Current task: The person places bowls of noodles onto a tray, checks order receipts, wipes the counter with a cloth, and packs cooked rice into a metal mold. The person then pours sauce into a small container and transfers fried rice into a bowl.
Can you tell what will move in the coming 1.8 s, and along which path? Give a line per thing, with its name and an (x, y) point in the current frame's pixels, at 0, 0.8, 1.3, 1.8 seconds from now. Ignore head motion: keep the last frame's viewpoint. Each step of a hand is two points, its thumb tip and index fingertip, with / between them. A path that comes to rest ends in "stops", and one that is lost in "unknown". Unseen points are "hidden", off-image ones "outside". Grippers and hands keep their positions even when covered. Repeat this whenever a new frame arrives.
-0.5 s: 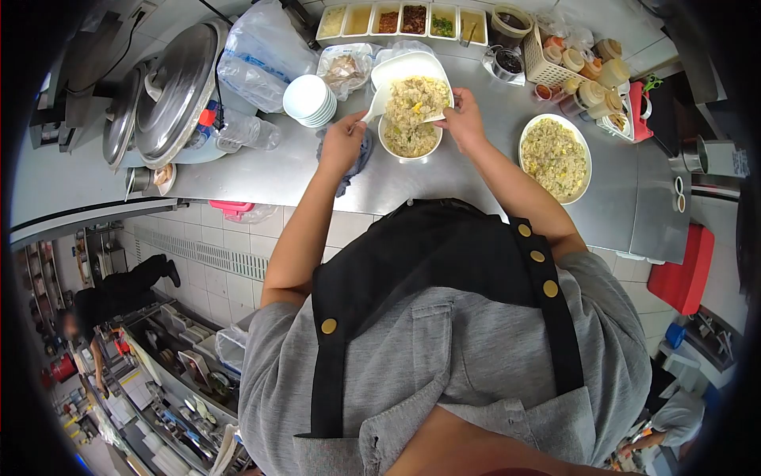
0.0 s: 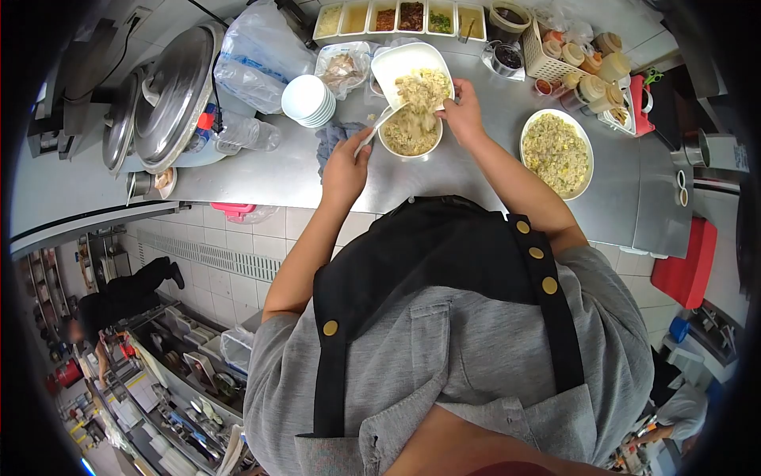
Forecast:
white square dish: (413, 75) (405, 86) stops
white plastic rice paddle: (384, 119) (401, 116) (396, 106) (398, 123)
left hand: (368, 148)/(368, 130) (377, 140)/(383, 125) (375, 130)/(383, 114) (375, 151)/(378, 134)
right hand: (444, 101)/(448, 81) (440, 108)/(439, 87) (439, 110)/(435, 89) (441, 104)/(440, 84)

